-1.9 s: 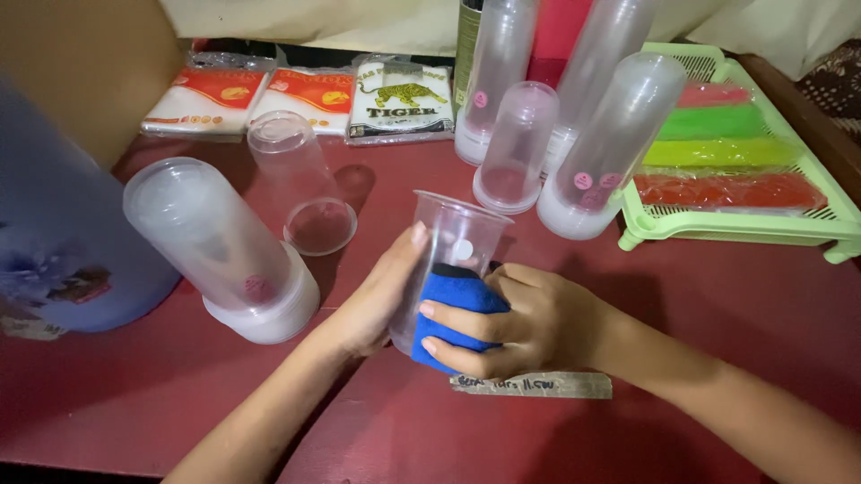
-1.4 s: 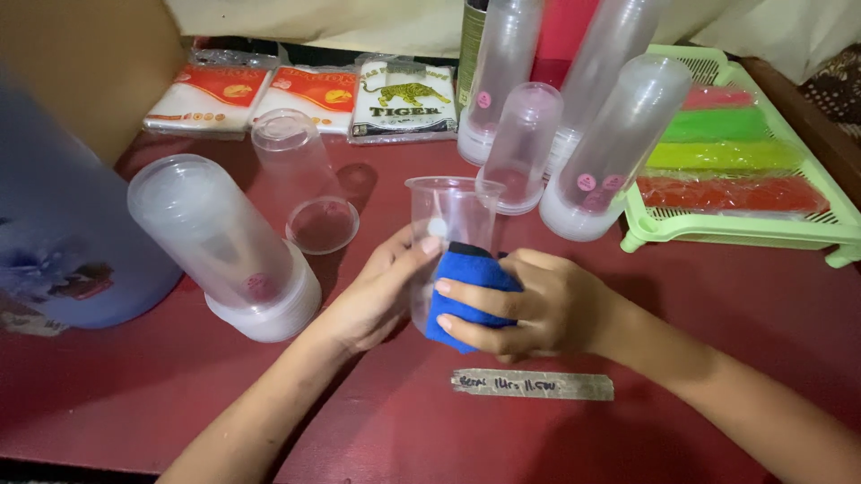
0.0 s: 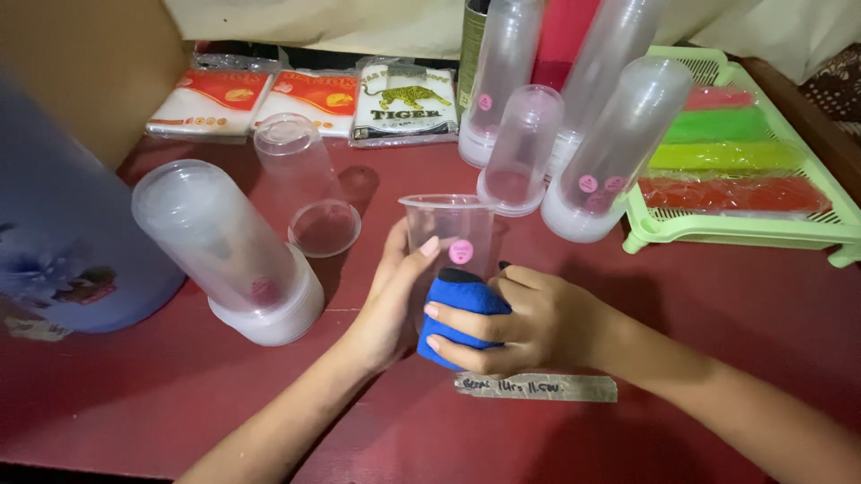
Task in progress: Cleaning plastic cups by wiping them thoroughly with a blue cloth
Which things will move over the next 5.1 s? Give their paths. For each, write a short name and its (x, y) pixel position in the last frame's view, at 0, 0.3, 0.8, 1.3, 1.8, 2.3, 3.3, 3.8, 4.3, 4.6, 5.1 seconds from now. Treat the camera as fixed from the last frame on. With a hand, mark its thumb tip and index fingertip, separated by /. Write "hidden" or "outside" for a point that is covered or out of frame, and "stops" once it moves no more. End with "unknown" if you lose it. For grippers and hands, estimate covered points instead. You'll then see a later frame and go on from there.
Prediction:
blue cloth: (461, 319) (470, 298) (515, 269) (463, 304) (449, 306) (453, 307) (473, 360) stops
clear plastic cup with pink sticker: (445, 261) (432, 249) (436, 260) (414, 234) (423, 240) (403, 240) (410, 233) (462, 201) (484, 240) (484, 211) (339, 114)
left hand: (432, 242)/(431, 215) (421, 230)/(410, 199) (437, 248)/(416, 195) (363, 210)/(438, 231) (377, 218)/(448, 241) (360, 222)/(424, 236) (359, 228)/(388, 223) (398, 227)/(333, 190) (412, 228)/(419, 202) (431, 254)/(392, 220) (12, 240)/(89, 175)
right hand: (469, 350)/(437, 347) (488, 336)/(453, 314) (518, 252)/(514, 203) (471, 340)/(453, 337) (468, 315)/(429, 318) (468, 348)/(436, 317) (476, 336)/(479, 300) (513, 227)/(502, 197) (535, 226)/(518, 190) (544, 224)/(524, 157) (349, 140)/outside

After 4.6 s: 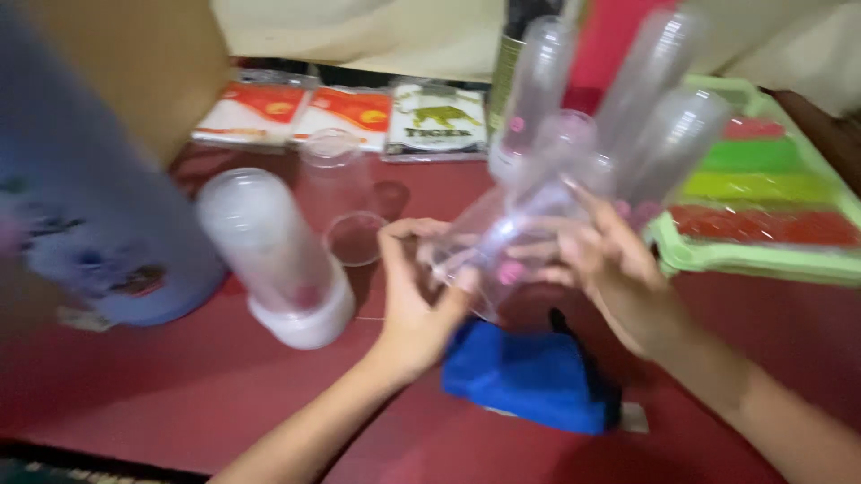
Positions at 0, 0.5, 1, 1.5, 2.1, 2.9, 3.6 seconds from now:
clear plastic cup with pink sticker: (518, 235) (400, 138) (256, 188) (271, 234) (244, 243) (262, 236) (262, 236)
clear plastic cup with pink sticker: (558, 148) (558, 148) (558, 148) (558, 148) (558, 148) (558, 148) (543, 188)
left hand: (470, 273)/(432, 239) (131, 238)/(185, 183) (125, 156)/(221, 153) (221, 179)/(251, 162) (204, 183)/(229, 151) (560, 244)/(516, 177) (550, 250)/(519, 196)
right hand: (582, 252)/(562, 186) (408, 164)/(439, 34) (261, 227)/(263, 114) (269, 275)/(284, 194) (411, 406)/(402, 301) (552, 310)/(541, 281) (514, 168)/(535, 111)

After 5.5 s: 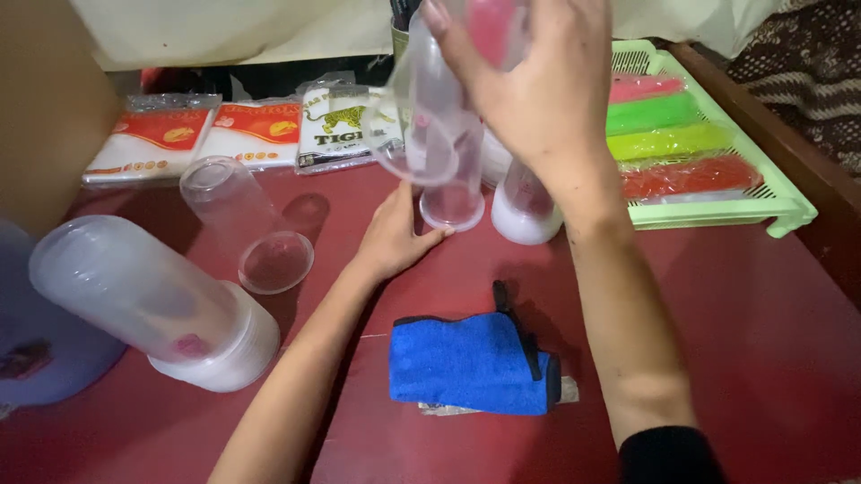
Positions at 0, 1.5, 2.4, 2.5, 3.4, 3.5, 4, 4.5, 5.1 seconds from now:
blue cloth: (471, 363) (505, 315) (480, 345) (473, 372) (466, 388) (464, 411) (482, 346) (485, 342) (477, 405)
clear plastic cup with pink sticker: hidden (403, 272) (438, 334) (438, 333) (447, 335) stops
left hand: (453, 234)/(422, 171) (396, 261)/(392, 238) (418, 286)/(437, 302) (415, 284)/(436, 305) (411, 281)/(442, 302) (407, 280)/(443, 305) (421, 292)/(447, 297) (420, 291)/(437, 294) (409, 286)/(454, 300)

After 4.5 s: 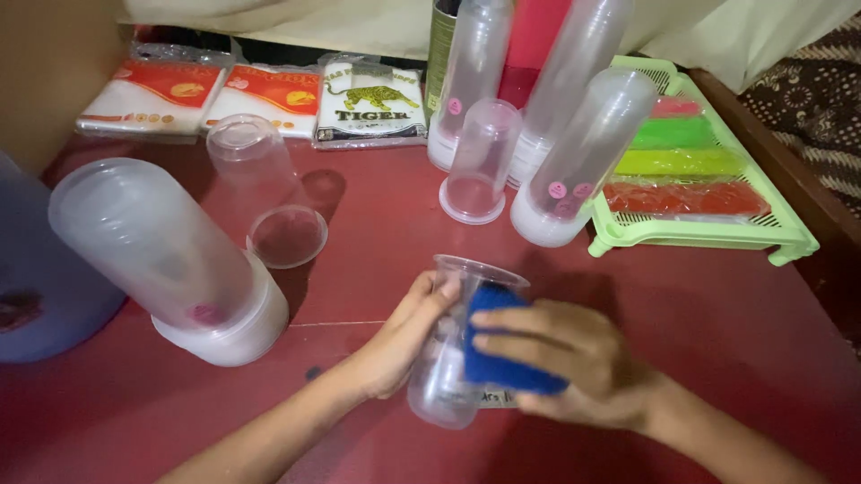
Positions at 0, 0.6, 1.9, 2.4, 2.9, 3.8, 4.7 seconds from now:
blue cloth: (504, 340) (492, 401) (478, 426) (480, 407) (501, 345) (516, 336) (511, 335)
left hand: (450, 282)/(461, 287) (438, 276)/(480, 295) (438, 281)/(447, 278) (449, 277)/(477, 289) (452, 288)/(469, 281) (448, 284)/(466, 258) (439, 274)/(467, 250)
right hand: (508, 396)/(478, 346) (500, 440)/(464, 402) (490, 473)/(450, 431) (488, 459)/(451, 417) (493, 378)/(470, 348) (512, 378)/(485, 338) (494, 369)/(483, 336)

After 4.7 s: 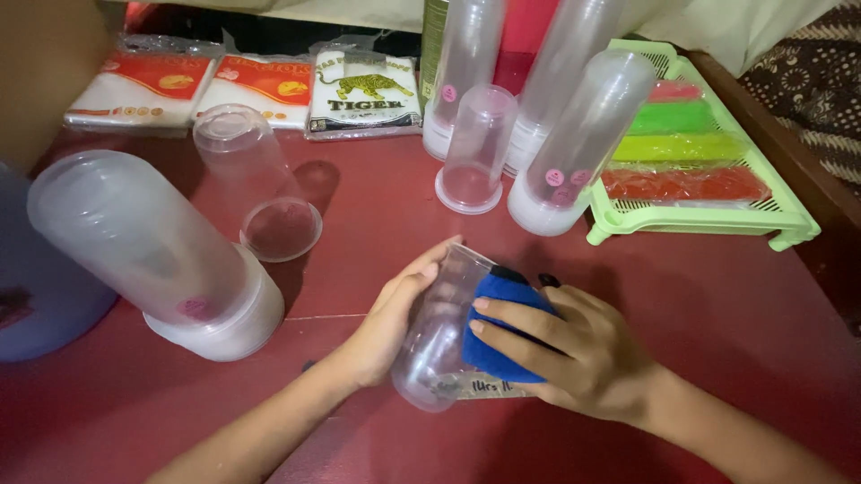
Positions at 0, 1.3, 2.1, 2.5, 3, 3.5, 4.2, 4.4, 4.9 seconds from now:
blue cloth: (509, 327) (508, 334) (522, 323) (496, 336) (484, 366) (480, 365) (477, 360) (477, 358) (480, 352)
clear plastic cup with pink sticker: (451, 327) (466, 327) (461, 322) (445, 308) (454, 308) (451, 307) (446, 306) (447, 298) (450, 293)
left hand: (435, 266)/(463, 241) (460, 287)/(462, 229) (453, 282)/(459, 222) (426, 252)/(428, 217) (427, 257)/(418, 234) (416, 253)/(427, 241) (418, 251)/(431, 240) (433, 251)/(445, 246) (419, 251)/(444, 238)
right hand: (491, 360)/(480, 327) (477, 379)/(479, 336) (519, 377)/(492, 328) (479, 380)/(470, 344) (479, 399)/(456, 376) (476, 400)/(453, 375) (468, 391)/(451, 367) (466, 392)/(447, 366) (484, 361)/(447, 357)

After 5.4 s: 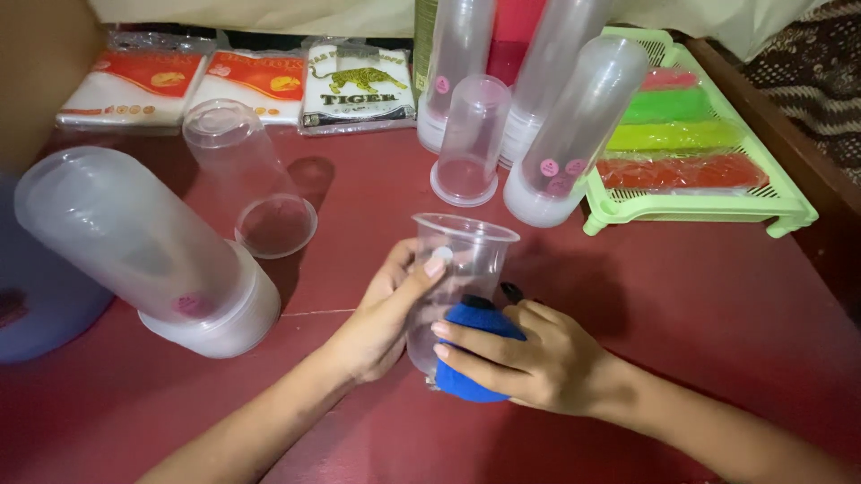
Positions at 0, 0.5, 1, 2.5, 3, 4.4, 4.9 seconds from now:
blue cloth: (478, 350) (473, 363) (471, 368) (536, 322) (542, 327) (543, 343) (558, 341)
clear plastic cup with pink sticker: (453, 289) (441, 298) (445, 291) (454, 287) (469, 312) (471, 319) (490, 322)
left hand: (437, 264)/(445, 252) (451, 285)/(442, 238) (459, 290)/(448, 233) (471, 330)/(428, 235) (464, 345)/(468, 247) (493, 382)/(474, 263) (492, 382)/(470, 273)
right hand: (472, 360)/(446, 350) (474, 366)/(439, 366) (466, 366)/(435, 372) (534, 340)/(539, 270) (553, 355)/(529, 297) (539, 403)/(526, 351) (544, 394)/(538, 343)

